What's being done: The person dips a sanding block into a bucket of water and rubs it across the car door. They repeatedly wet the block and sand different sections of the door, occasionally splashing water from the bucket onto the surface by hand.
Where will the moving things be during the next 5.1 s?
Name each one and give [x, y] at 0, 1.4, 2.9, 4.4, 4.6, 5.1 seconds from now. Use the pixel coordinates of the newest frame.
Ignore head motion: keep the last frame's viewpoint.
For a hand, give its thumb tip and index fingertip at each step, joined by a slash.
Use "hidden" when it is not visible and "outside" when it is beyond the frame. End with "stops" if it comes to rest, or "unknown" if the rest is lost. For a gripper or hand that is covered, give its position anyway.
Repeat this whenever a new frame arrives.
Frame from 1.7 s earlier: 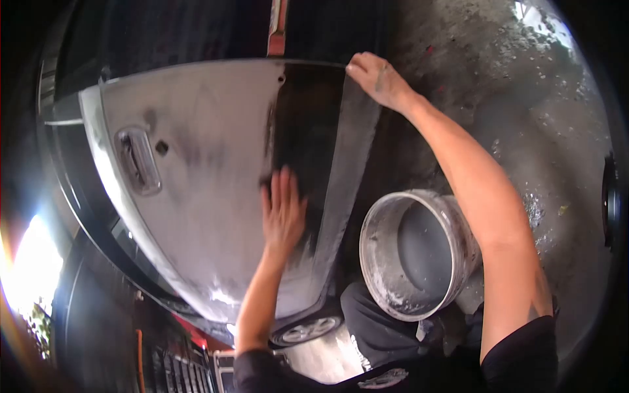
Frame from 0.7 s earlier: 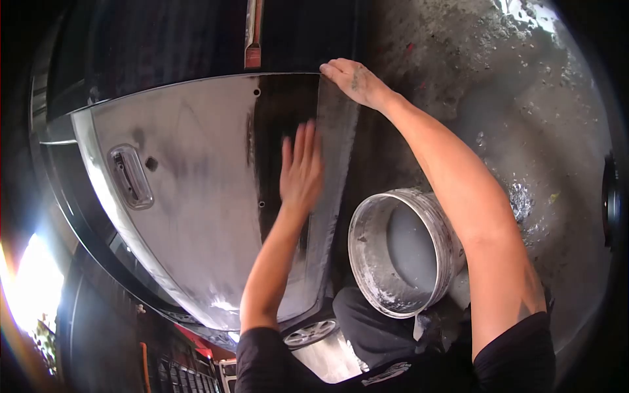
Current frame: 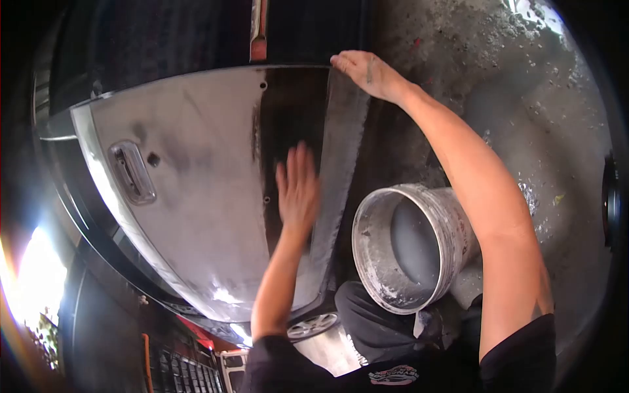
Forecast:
black sanding block: [292, 165] [266, 188] [294, 192] [262, 120] [272, 130] [301, 146]
left hand: [317, 181]/[304, 157] [295, 198]/[277, 178] [315, 201]/[307, 178] [301, 130]/[283, 105] [306, 142]/[289, 117] [324, 161]/[320, 134]
right hand: [334, 58]/[343, 70] [337, 64]/[338, 67] [332, 59]/[342, 72] [330, 68]/[339, 65] [332, 71]/[338, 69] [335, 61]/[342, 73]

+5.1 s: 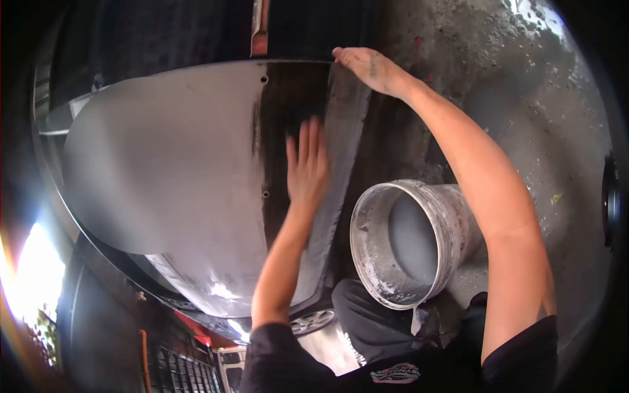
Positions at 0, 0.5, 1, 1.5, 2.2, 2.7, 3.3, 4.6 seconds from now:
black sanding block: [300, 140] [295, 183] [262, 205] [264, 191] [300, 71] [309, 87] [413, 231] [372, 229]
left hand: [323, 156]/[319, 128] [316, 192]/[310, 170] [291, 211]/[275, 194] [294, 199]/[276, 180] [336, 82]/[324, 55] [332, 107]/[327, 77] [414, 247]/[418, 228] [369, 245]/[373, 248]
right hand: [335, 56]/[342, 69] [332, 63]/[337, 67] [333, 67]/[342, 65] [332, 68]/[341, 65] [336, 45]/[338, 60] [334, 60]/[336, 61] [344, 77]/[350, 63] [363, 246]/[377, 221]

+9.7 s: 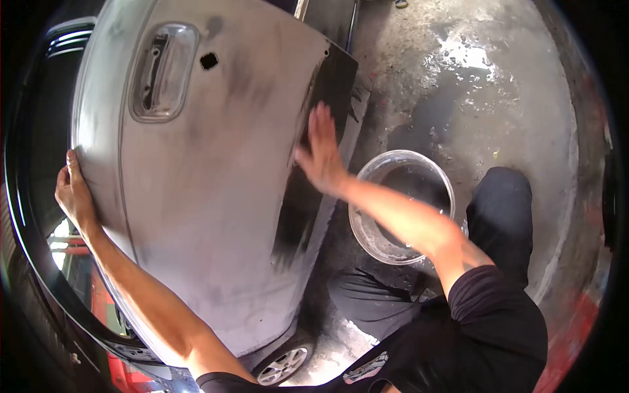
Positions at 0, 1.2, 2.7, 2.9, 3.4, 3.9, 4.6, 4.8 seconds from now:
black sanding block: [313, 133] [324, 96] [322, 73] [300, 148] [309, 178] [321, 144] [330, 137] [337, 103]
right hand: [296, 143]/[318, 107] [318, 103]/[326, 80] [303, 97]/[318, 67] [288, 148]/[307, 112] [297, 180]/[314, 148] [311, 142]/[330, 115] [318, 137]/[338, 115] [323, 112]/[342, 92]

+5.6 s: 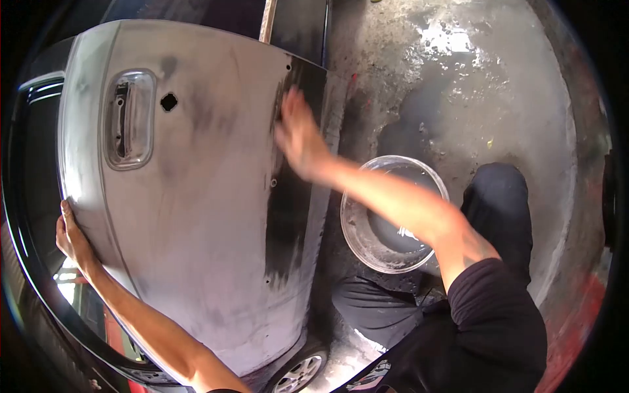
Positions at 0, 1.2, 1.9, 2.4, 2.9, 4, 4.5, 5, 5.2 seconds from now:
black sanding block: [289, 115] [287, 161] [298, 145] [304, 188] [308, 150] [310, 153] [296, 173] [293, 124] [294, 93]
right hand: [278, 136]/[289, 102] [278, 172]/[288, 138] [286, 142]/[304, 114] [292, 187]/[308, 156] [298, 155]/[310, 125] [298, 156]/[313, 132] [289, 172]/[299, 141] [284, 139]/[293, 107] [279, 105]/[293, 79]

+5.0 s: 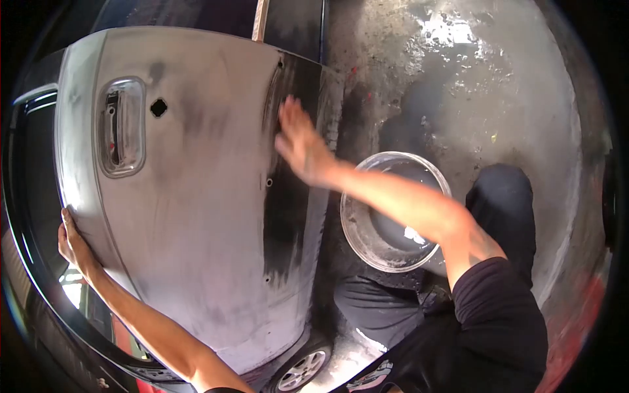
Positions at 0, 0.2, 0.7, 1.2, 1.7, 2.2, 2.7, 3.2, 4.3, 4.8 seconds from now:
black sanding block: [287, 123] [288, 91] [261, 153] [291, 121] [312, 74] [309, 103] [291, 176] [284, 189] [309, 89] [305, 128]
right hand: [279, 139]/[287, 105] [272, 104]/[286, 76] [257, 166]/[260, 128] [279, 140]/[293, 104] [295, 80]/[313, 63] [295, 109]/[310, 87] [281, 161]/[291, 131] [274, 180]/[281, 150] [296, 94]/[312, 75] [292, 138]/[305, 112]

